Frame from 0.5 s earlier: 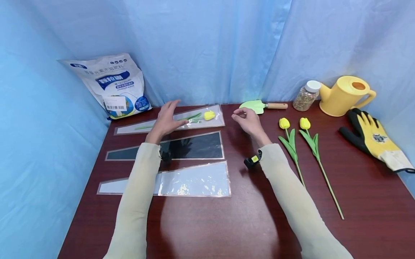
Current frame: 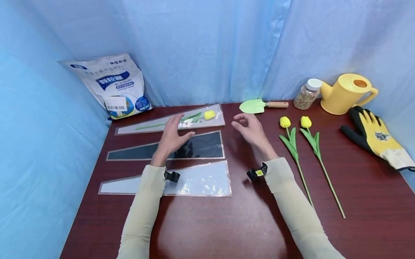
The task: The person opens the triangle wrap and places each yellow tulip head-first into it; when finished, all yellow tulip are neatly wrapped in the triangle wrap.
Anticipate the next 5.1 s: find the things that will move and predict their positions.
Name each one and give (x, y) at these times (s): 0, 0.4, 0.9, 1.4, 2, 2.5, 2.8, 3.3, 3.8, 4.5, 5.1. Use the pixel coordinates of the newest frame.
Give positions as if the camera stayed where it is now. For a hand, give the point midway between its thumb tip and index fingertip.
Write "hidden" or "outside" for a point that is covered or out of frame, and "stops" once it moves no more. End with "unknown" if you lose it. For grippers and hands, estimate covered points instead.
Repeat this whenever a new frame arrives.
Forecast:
left hand: (193, 123) (207, 136) (216, 156) (219, 164) (219, 164) (219, 159) (216, 139) (213, 139) (216, 139) (215, 143) (215, 143)
right hand: (237, 121) (229, 134) (226, 144) (226, 146) (226, 146) (222, 140) (224, 138) (222, 133) (224, 128) (223, 130) (216, 132)

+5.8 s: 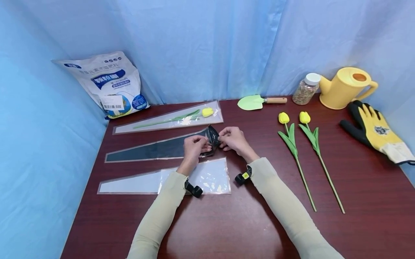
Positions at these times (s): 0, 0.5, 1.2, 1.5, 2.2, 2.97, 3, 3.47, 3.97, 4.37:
right hand: (222, 137) (225, 139) (229, 141) (228, 139) (242, 130) (294, 129) (296, 129) (318, 140) (321, 155) (322, 160)

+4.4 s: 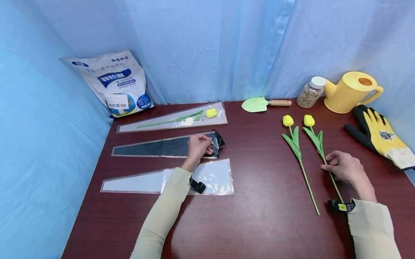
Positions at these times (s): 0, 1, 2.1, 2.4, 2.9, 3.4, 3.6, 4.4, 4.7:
yellow tulip: (323, 157) hidden (320, 134) (318, 132) (316, 129) (314, 129) (313, 129) (296, 124) (285, 121)

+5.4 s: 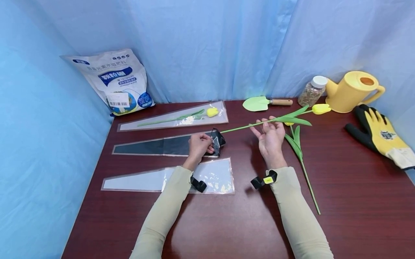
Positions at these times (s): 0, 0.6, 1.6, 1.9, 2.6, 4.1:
yellow tulip: (272, 120) (270, 121) (266, 123) (262, 125) (255, 125) (239, 129)
left hand: (216, 140) (216, 139) (221, 131) (224, 129) stops
right hand: (269, 120) (267, 121) (262, 122) (261, 123) stops

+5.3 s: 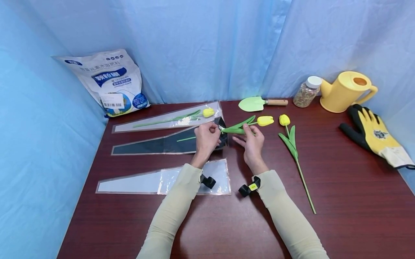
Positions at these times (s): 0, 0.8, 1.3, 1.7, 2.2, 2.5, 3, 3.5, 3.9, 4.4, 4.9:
black triangle flower wrap: (178, 142) (178, 143) (179, 142) (179, 142) (182, 141) (182, 141) (185, 140) (187, 140) (187, 138) (184, 140) (184, 140)
yellow tulip: (222, 131) (215, 134) (214, 133) (209, 135) (205, 136) (207, 135) (207, 135) (209, 134) (210, 133) (206, 133) (204, 133)
left hand: (223, 128) (224, 129) (224, 128) (226, 128) (229, 127) (217, 122) (207, 129) (208, 137) stops
right hand: (246, 125) (246, 126) (245, 126) (239, 128) (236, 130) (238, 129) (240, 128) (242, 127) (243, 127) (253, 123) (250, 122)

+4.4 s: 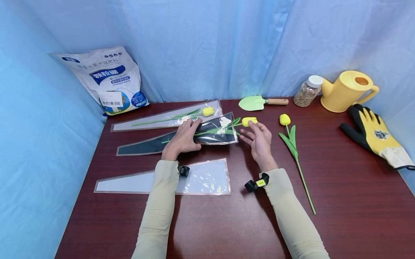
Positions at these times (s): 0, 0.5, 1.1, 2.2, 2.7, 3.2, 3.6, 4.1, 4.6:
yellow tulip: (206, 132) (204, 133) (197, 132) (185, 135) (177, 133) stops
left hand: (205, 132) (207, 134) (206, 131) (209, 131) (201, 130) (198, 131) (199, 130) (200, 130) (197, 127)
right hand: (253, 123) (250, 121) (245, 124) (237, 129) (234, 131) (228, 141) (228, 142) (230, 140) (237, 139)

